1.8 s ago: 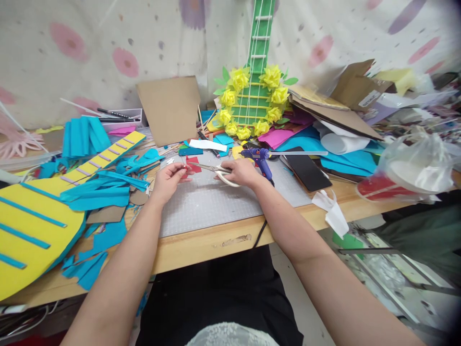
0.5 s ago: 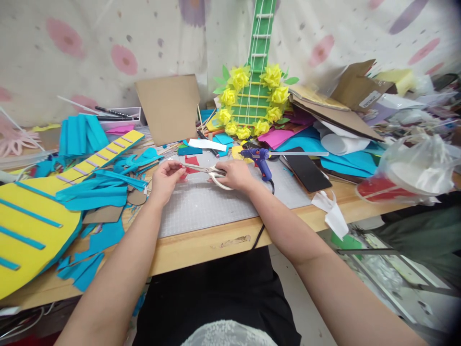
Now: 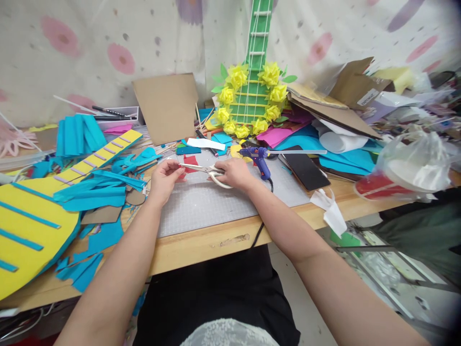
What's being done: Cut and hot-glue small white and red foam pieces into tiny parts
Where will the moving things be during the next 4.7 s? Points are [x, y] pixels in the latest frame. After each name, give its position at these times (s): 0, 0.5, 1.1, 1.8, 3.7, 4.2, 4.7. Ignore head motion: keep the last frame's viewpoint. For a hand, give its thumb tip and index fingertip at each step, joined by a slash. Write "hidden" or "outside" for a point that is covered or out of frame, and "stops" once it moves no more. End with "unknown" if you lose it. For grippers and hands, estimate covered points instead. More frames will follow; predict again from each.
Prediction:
tiny white foam strip: [181, 164] [181, 164] [177, 163] [159, 153] hidden hidden [168, 150]
left hand: [185, 169]/[179, 165] [185, 169]/[179, 165] [178, 164]/[176, 160] [162, 155]/[157, 152] [160, 156]/[157, 158] [169, 159]/[165, 159] [169, 153]/[165, 150]
right hand: [210, 176]/[217, 173] [209, 178]/[217, 173] [212, 171]/[220, 169] [213, 170]/[221, 169] [219, 178]/[217, 173] [213, 171]/[220, 167] [211, 167]/[212, 162]

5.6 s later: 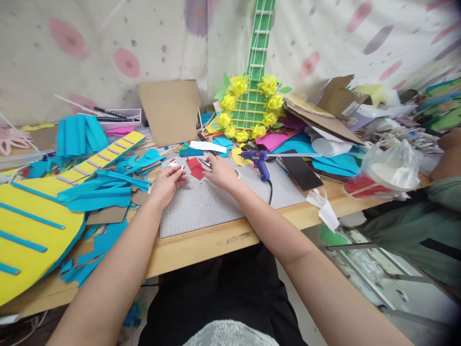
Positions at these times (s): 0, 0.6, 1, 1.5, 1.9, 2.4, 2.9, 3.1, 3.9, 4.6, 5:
blue hot glue gun: [258, 159] [257, 158] [263, 146] [213, 162] [212, 165] [211, 166] [213, 164] [213, 164] [214, 164] [236, 151] [256, 155]
right hand: [204, 171]/[206, 164] [250, 165]/[256, 164] [253, 146]/[253, 153] [204, 167]/[208, 170] [204, 171]/[208, 172] [203, 172]/[207, 171] [204, 171]/[207, 169] [204, 170]/[208, 168] [205, 170]/[209, 169] [227, 154]/[228, 160] [250, 157]/[255, 160]

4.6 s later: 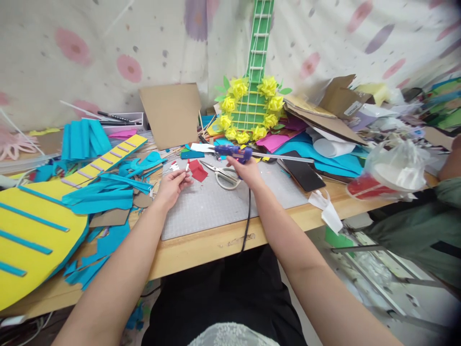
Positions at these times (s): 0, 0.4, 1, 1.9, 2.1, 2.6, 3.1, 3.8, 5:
blue hot glue gun: [236, 153] [257, 156] stops
tiny white foam strip: [187, 167] [180, 165] [177, 164] [189, 166] [190, 166] [190, 167] [190, 168] [190, 168] [196, 173]
small red foam square: [200, 175] [200, 175] [200, 175] [200, 166] [200, 166] [198, 166] [198, 167] [197, 166] [204, 172]
left hand: [188, 174]/[187, 171] [181, 171]/[181, 168] [180, 169]/[179, 166] [192, 173]/[188, 167] [194, 173]/[189, 167] [195, 173]/[190, 168] [195, 174]/[191, 168] [196, 174]/[191, 169] [200, 178]/[198, 174]
right hand: [227, 157]/[229, 162] [251, 159]/[256, 161] [210, 173]/[213, 166] [205, 165]/[211, 161] [204, 165]/[212, 161] [203, 166]/[210, 163] [202, 167]/[209, 163] [200, 168]/[210, 161] [195, 168]/[203, 161]

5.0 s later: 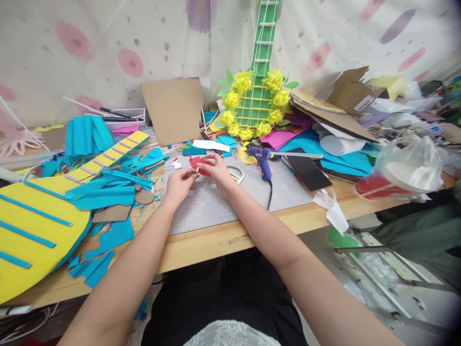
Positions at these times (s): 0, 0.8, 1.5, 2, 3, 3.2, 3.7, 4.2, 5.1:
small red foam square: [205, 169] [206, 170] [202, 168] [201, 166] [202, 170] [205, 173] [202, 168] [200, 167] [192, 164]
left hand: [201, 175]/[199, 171] [200, 170]/[198, 167] [201, 168]/[195, 163] [197, 166]/[196, 163] [201, 170]/[196, 165] [203, 172]/[200, 166] [199, 171]/[192, 165] [197, 169]/[184, 166] [196, 166]/[187, 165]
right hand: [196, 165]/[204, 158] [199, 166]/[205, 158] [197, 166]/[202, 156] [197, 166]/[202, 157] [196, 163]/[201, 156] [197, 163]/[202, 156] [198, 155]/[200, 158] [197, 155]/[197, 159] [189, 173]/[197, 163]

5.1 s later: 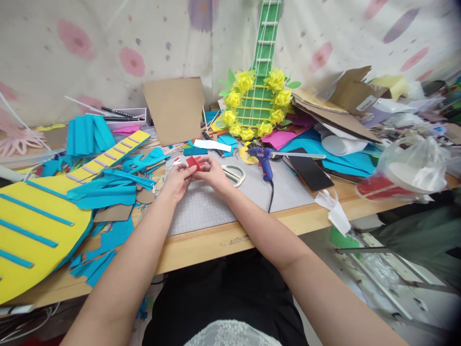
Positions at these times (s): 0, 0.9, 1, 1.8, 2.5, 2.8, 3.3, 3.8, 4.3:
small red foam square: [193, 163] [197, 166] stops
right hand: [190, 173]/[199, 163] [195, 164]/[202, 158] [197, 160]/[203, 157] [199, 169]/[202, 157] [202, 170]/[202, 155] [200, 169]/[204, 154] [204, 163]/[204, 156] [199, 164]/[203, 158] [196, 163]/[201, 157]

